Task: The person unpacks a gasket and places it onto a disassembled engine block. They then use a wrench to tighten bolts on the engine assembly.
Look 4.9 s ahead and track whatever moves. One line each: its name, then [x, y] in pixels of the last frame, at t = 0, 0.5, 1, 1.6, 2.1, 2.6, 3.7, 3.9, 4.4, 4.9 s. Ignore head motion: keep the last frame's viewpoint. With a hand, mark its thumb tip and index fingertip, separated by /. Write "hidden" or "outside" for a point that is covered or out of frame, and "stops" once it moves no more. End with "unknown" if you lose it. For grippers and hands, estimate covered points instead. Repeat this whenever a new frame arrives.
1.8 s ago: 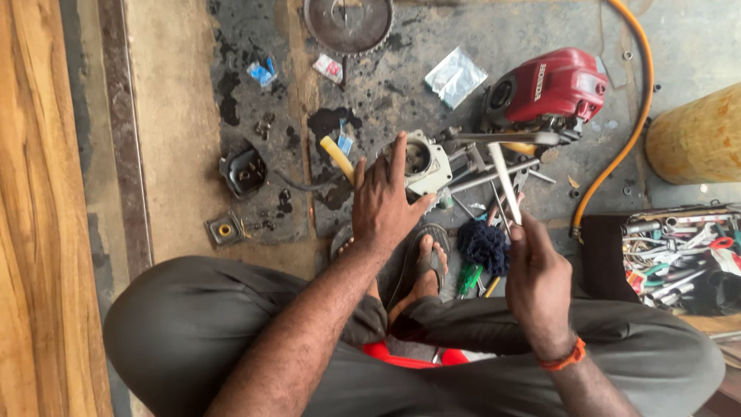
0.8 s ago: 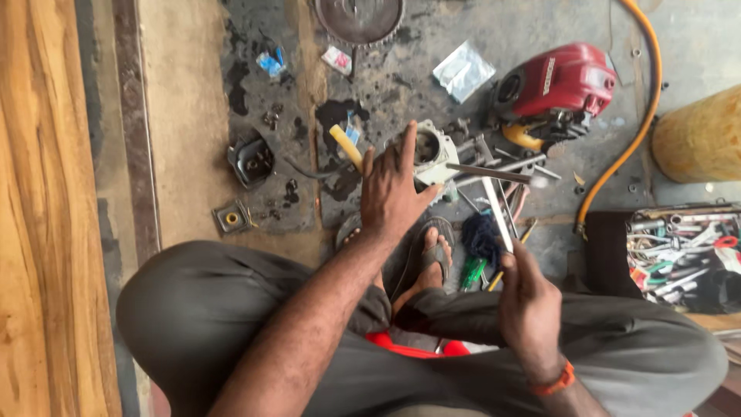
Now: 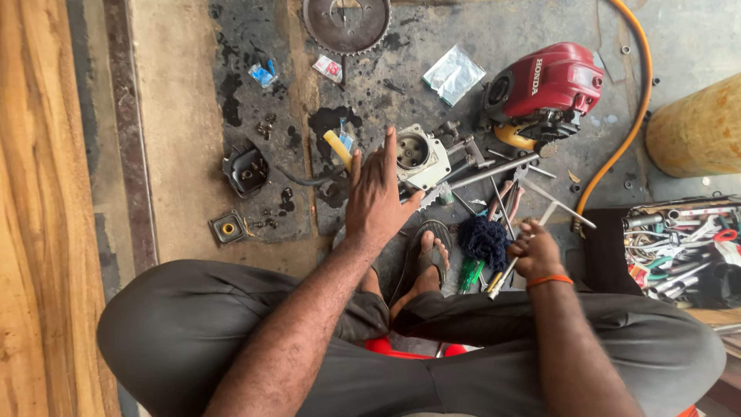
metal T-handle socket wrench: [538, 227] [508, 231] stops
handful of small metal bolts: [266, 125] [266, 125] [266, 125] hidden hidden [254, 98] hidden hidden [285, 55] [379, 176]
left hand: [421, 193]/[385, 130] [414, 192]/[370, 123] [236, 104]/[225, 92] [265, 102]/[268, 88] [260, 90]/[254, 74] [246, 60]/[250, 64] [300, 98]/[280, 103] [294, 95]/[282, 105] [279, 10]/[290, 32] [372, 143]/[397, 155]
right hand: [534, 209]/[525, 218] [492, 212]/[497, 227] [548, 195]/[557, 183] [519, 193]/[532, 164] [515, 190]/[529, 154] [519, 190]/[533, 154] [545, 205]/[552, 178] [537, 192]/[550, 170] [500, 202]/[480, 195] [490, 214]/[524, 190]

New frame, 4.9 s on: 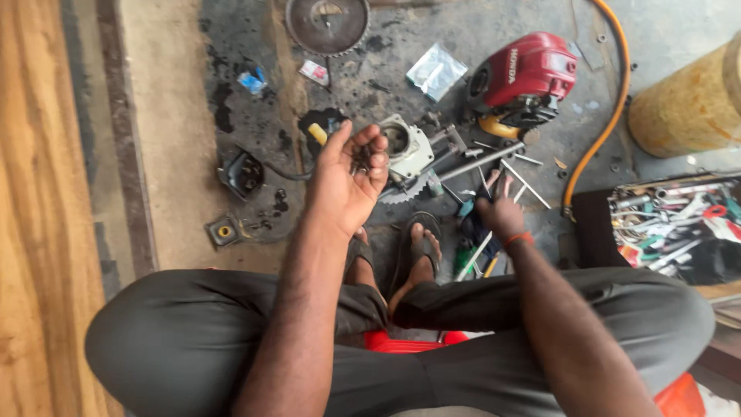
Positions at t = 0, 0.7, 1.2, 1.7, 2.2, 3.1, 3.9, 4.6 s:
handful of small metal bolts: [361, 162] [402, 164] [396, 168] hidden hidden [427, 196] [415, 204] [384, 216]
dark blue rag: [483, 229] [458, 221] [469, 198] [453, 173] [454, 171] [460, 190] [502, 222] [479, 228]
left hand: [347, 124]/[372, 133] [408, 136]/[428, 118] [356, 117]/[423, 118] [419, 162]/[451, 164] [424, 166]/[445, 158] [423, 168]/[446, 167] [422, 180]/[437, 177] [381, 197]/[411, 182]
right hand: [473, 195]/[505, 171] [440, 232]/[452, 204] [467, 193]/[464, 175] [436, 171]/[447, 178] [437, 169]/[450, 178] [449, 162]/[457, 164] [502, 214]/[511, 203] [398, 234]/[396, 213]

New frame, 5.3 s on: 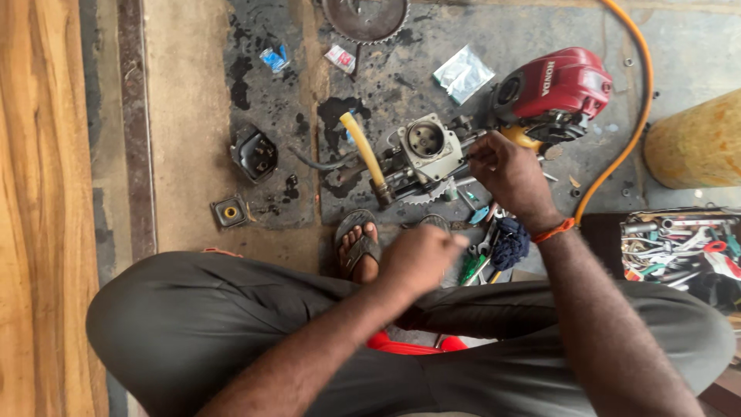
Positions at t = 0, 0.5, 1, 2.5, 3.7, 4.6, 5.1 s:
right hand: [473, 163]/[475, 153] [462, 156]/[463, 158] [456, 159]/[470, 152] [460, 154]/[478, 165] [464, 153]/[472, 151] [447, 201]/[444, 184] [433, 226]/[425, 217]

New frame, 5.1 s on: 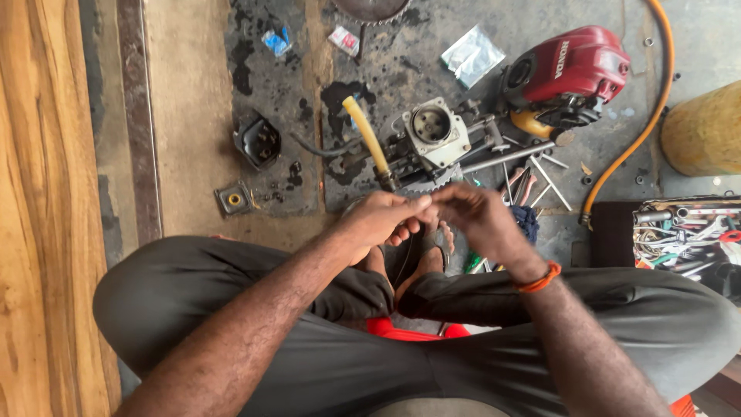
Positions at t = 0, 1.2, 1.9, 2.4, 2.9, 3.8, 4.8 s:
left hand: [422, 202]/[426, 226] [408, 191]/[405, 220] [404, 190]/[402, 218] [402, 189]/[400, 218] [402, 187]/[400, 216] [401, 185]/[400, 215] [408, 202]/[421, 200]
right hand: [436, 215]/[429, 205] [429, 163]/[452, 169] [435, 166]/[457, 177] [428, 165]/[451, 163] [438, 159]/[453, 160] [435, 162]/[452, 165] [439, 171]/[433, 195]

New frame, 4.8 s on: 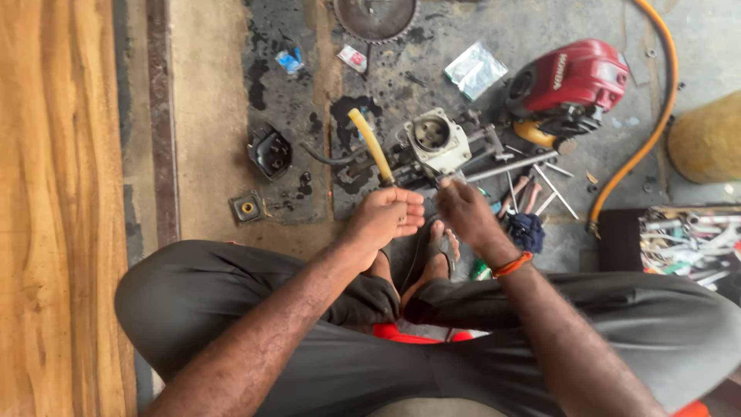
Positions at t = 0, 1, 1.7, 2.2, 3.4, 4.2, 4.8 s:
handful of small metal bolts: [401, 218] [483, 227] [487, 230] [481, 225] hidden hidden hidden
left hand: [408, 203]/[420, 203] [435, 180]/[432, 173] [433, 162]/[430, 155] [437, 163]/[431, 159] [427, 185]/[414, 161] [429, 177]/[405, 162] [435, 161]/[419, 157]
right hand: [438, 175]/[433, 198] [484, 202]/[469, 210] [488, 202]/[473, 212] [480, 200]/[466, 209] [456, 202]/[453, 205] [450, 205]/[447, 209] [497, 223]/[484, 229]

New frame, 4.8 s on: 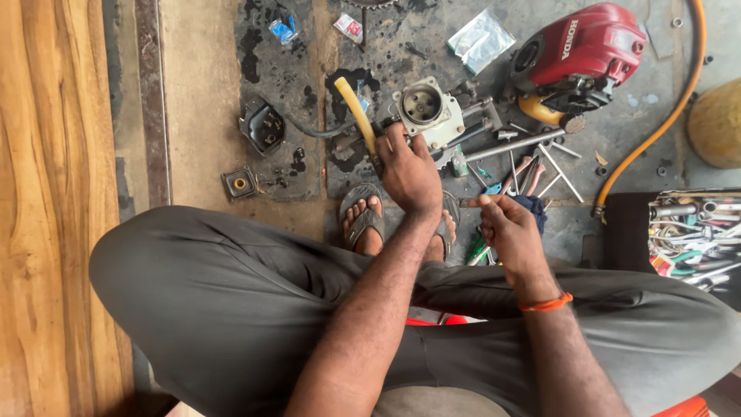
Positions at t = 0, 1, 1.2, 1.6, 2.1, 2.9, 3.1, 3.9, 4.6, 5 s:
right hand: [483, 200]/[469, 207] [476, 193]/[464, 200] [476, 192]/[464, 201] [475, 192]/[463, 200] [471, 194]/[461, 203] [469, 197]/[459, 201] [472, 205]/[465, 190] [459, 204]/[457, 202] stops

